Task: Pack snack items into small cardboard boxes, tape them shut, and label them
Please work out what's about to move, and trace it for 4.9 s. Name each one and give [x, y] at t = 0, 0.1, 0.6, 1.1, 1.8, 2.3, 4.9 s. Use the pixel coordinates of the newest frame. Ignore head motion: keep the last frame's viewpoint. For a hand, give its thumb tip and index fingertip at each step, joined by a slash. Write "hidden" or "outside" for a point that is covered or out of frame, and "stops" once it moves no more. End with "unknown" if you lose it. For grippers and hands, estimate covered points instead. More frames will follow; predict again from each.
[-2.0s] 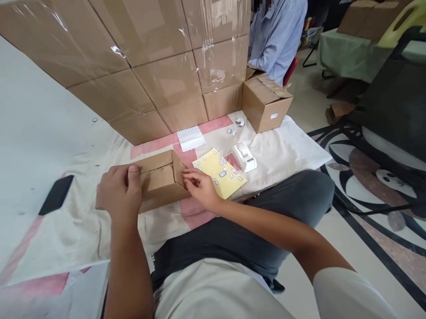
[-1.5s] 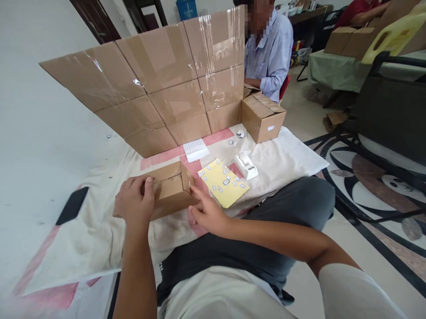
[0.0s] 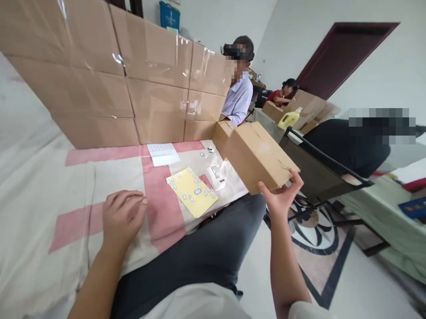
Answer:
small cardboard box with white label: [260, 157] [259, 165] [239, 158] [235, 155] [225, 143] [230, 159] [228, 147]
small cardboard box with white label: [223, 136] [223, 136] [223, 136] [220, 127] hidden hidden [281, 190]
left hand: [145, 201]/[146, 202] [150, 201]/[151, 200] [160, 211]/[161, 203] [160, 212]/[161, 203] [159, 212]/[161, 203] [161, 204]/[161, 197] [221, 164]/[243, 150]
right hand: [260, 183]/[290, 170] [260, 183]/[284, 172] [240, 173]/[259, 165] [234, 172]/[253, 165] [225, 155]/[239, 149] [230, 171]/[245, 163] [279, 181]/[297, 177]

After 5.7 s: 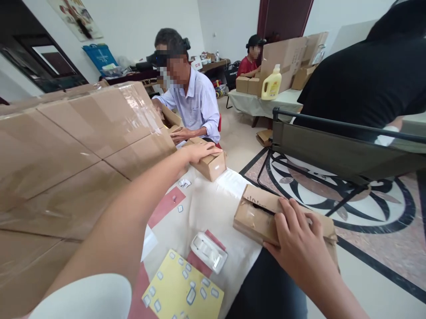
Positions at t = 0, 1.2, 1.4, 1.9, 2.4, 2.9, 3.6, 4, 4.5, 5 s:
small cardboard box with white label: [208, 160] [195, 152] stops
small cardboard box with white label: [278, 223] [226, 202] [230, 204] [242, 199] [244, 192] [242, 190] [242, 190] [242, 190] [242, 189] [234, 180]
right hand: [272, 236]/[276, 224] [237, 189]/[233, 187] [246, 188]/[237, 188] [249, 191]/[242, 184] [247, 195]/[248, 180] [249, 194]/[249, 179] [247, 186]/[252, 187] [246, 187]/[252, 187] [253, 207]/[252, 179] [242, 208]/[244, 177]

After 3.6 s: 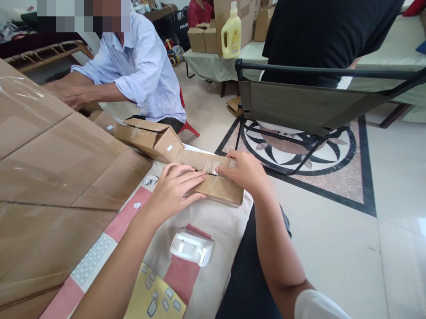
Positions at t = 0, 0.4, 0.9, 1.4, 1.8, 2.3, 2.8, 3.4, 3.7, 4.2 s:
small cardboard box with white label: [209, 177] [209, 177] [207, 176] [196, 168] [182, 158] [171, 155] [165, 156] [158, 154] [158, 152] [151, 147]
left hand: [205, 194]/[206, 177] [205, 194]/[206, 182] [201, 191]/[202, 181] [184, 183]/[184, 170] [166, 188]/[165, 177] [112, 235]/[110, 223] [110, 270]/[110, 259] [111, 270]/[114, 258] stops
right hand: [218, 167]/[225, 167] [217, 168]/[225, 166] [227, 191]/[223, 157] [215, 196]/[212, 158] [197, 182]/[200, 148] [184, 177]/[189, 141] [172, 173]/[177, 143] [161, 166]/[169, 140] [158, 162]/[165, 138] [142, 155]/[152, 133]

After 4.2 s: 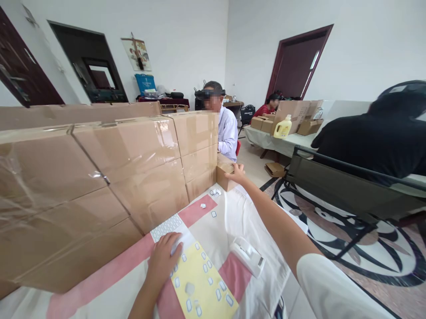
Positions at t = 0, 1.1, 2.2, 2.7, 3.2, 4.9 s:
left hand: [178, 243]/[181, 237] outside unknown
right hand: [224, 174]/[232, 164] outside unknown

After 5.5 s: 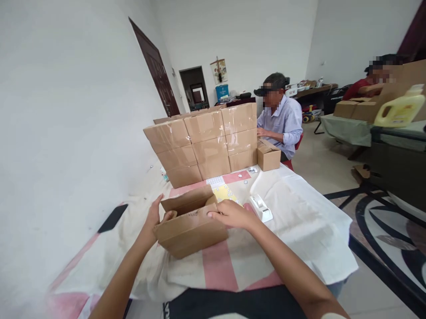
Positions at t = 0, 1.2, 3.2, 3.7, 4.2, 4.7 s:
left hand: [169, 210]/[163, 195] [199, 225]/[198, 208] [196, 225]/[194, 208] stops
right hand: [208, 214]/[215, 219] [262, 205]/[264, 210] [263, 210]/[276, 221] [264, 210]/[274, 218] [267, 213]/[278, 221] [266, 213]/[277, 220]

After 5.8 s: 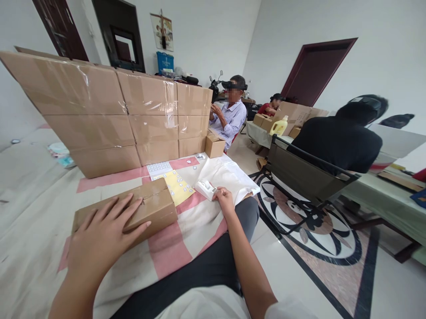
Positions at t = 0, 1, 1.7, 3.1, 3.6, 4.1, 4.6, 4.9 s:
small unlabeled cardboard box: [128, 215] [133, 216] [131, 217] [129, 216] [127, 215] [130, 214] [137, 217] [137, 217]
strip of clear tape: hidden hidden [223, 197] [214, 195] [216, 192] [215, 196] [189, 208] [147, 246]
left hand: [143, 220]/[142, 196] [145, 220]/[143, 199] [145, 219]/[142, 199] [144, 219]/[142, 199] [144, 217]/[142, 198] [146, 218]/[141, 194] [131, 226]/[138, 217] [146, 250]/[142, 231]
right hand: [216, 193]/[223, 198] [212, 190]/[222, 196] [226, 193]/[232, 202] [215, 195]/[222, 199] [215, 190]/[223, 197] [214, 196]/[225, 199] [195, 210]/[213, 217] [153, 262]/[186, 254]

